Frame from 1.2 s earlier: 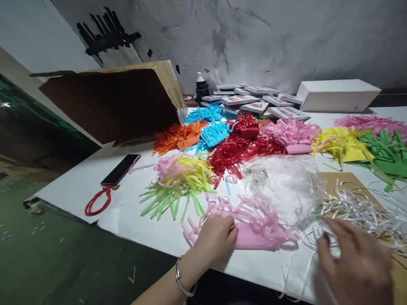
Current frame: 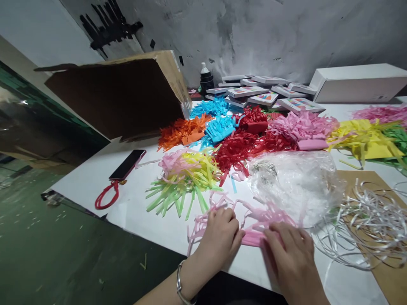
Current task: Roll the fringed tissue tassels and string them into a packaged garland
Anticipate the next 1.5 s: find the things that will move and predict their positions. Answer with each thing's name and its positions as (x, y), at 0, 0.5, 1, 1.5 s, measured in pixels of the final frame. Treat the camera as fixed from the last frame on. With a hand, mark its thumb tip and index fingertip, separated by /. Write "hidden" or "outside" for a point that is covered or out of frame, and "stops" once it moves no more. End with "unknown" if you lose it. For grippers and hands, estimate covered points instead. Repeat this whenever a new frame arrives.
left hand: (241, 229)/(238, 235) (249, 241)/(247, 246) (242, 235)/(242, 240) (247, 238)/(250, 243)
right hand: (264, 238)/(259, 233) (262, 245)/(254, 250) (276, 238)/(273, 242) (262, 243)/(259, 248)

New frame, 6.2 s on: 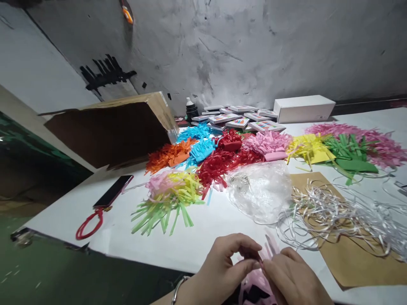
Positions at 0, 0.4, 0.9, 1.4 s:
pink fringed tissue tassel: (259, 280) (255, 290) (257, 294) (264, 299)
left hand: (257, 264)/(262, 254) (258, 270)/(259, 265) (256, 273)/(263, 275) (256, 279)/(261, 285)
right hand: (269, 274)/(264, 282) (264, 274)/(259, 280) (264, 268)/(255, 278) unknown

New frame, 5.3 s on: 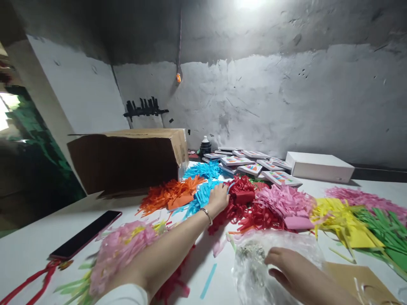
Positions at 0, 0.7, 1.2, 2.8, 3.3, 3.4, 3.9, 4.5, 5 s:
folded stack of blue fringed tissue: (203, 197) (209, 172) hidden outside outside outside outside outside hidden
left hand: (231, 197)/(229, 190) (204, 161)/(202, 163) unknown
right hand: (275, 271)/(268, 275) (271, 235)/(272, 246) (270, 262)/(270, 255) (270, 271)/(266, 268) (277, 266)/(280, 266) (269, 262)/(267, 259) (249, 255)/(250, 247) outside outside

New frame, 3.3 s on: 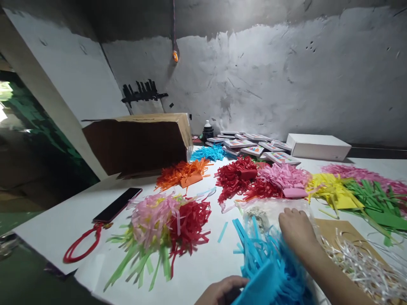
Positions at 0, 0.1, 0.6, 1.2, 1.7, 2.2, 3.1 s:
folded stack of blue fringed tissue: (271, 291) (270, 290) (261, 284) (267, 289) (271, 299) outside outside
right hand: (274, 220)/(276, 219) (268, 217)/(266, 216) (252, 214)/(253, 209) outside outside (281, 303)/outside outside/(259, 294)

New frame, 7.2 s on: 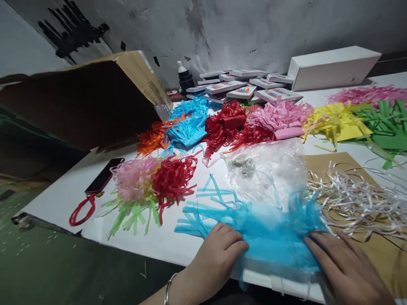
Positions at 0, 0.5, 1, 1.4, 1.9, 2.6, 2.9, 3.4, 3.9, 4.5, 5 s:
single blue fringed tissue sheet: (267, 234) (262, 229) (262, 231) (263, 234) (262, 232) (265, 239) (266, 237) (270, 239) (263, 247) (257, 243) (258, 247)
left hand: (238, 247)/(250, 249) (235, 248)/(248, 250) (249, 262)/(254, 262) (249, 252)/(252, 259) (256, 263)/(258, 253) (255, 230)/(252, 237) (255, 221)/(251, 226) (259, 237)/(266, 231) (251, 249)/(255, 254) (248, 233)/(246, 237) (247, 240)/(249, 250)
right hand: (320, 265)/(301, 243) (286, 270)/(266, 255) (279, 266)/(272, 265) (280, 270)/(277, 271) (285, 269)/(263, 257) (281, 237)/(275, 238) (279, 232)/(275, 223) (278, 245)/(271, 242) (283, 262)/(270, 259) (271, 252)/(259, 244) (277, 259)/(266, 254)

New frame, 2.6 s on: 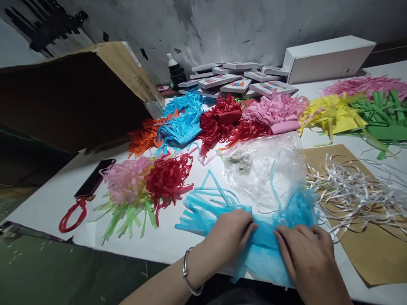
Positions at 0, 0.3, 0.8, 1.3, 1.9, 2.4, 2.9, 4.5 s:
single blue fringed tissue sheet: (265, 236) (265, 233) (269, 235) (263, 243) (256, 240) (257, 244) (261, 244) (265, 249)
left hand: (254, 226)/(252, 234) (254, 217)/(250, 223) (258, 234)/(265, 228) (250, 246)/(255, 251) (247, 230)/(245, 233) (247, 237)/(248, 247) (248, 234)/(245, 238) (260, 248)/(256, 254)
right hand: (281, 233)/(274, 233) (278, 228)/(274, 218) (277, 241)/(271, 238) (282, 258)/(270, 255) (270, 248)/(259, 240) (277, 256)/(265, 250) (283, 243)/(278, 249) (279, 256)/(268, 248)

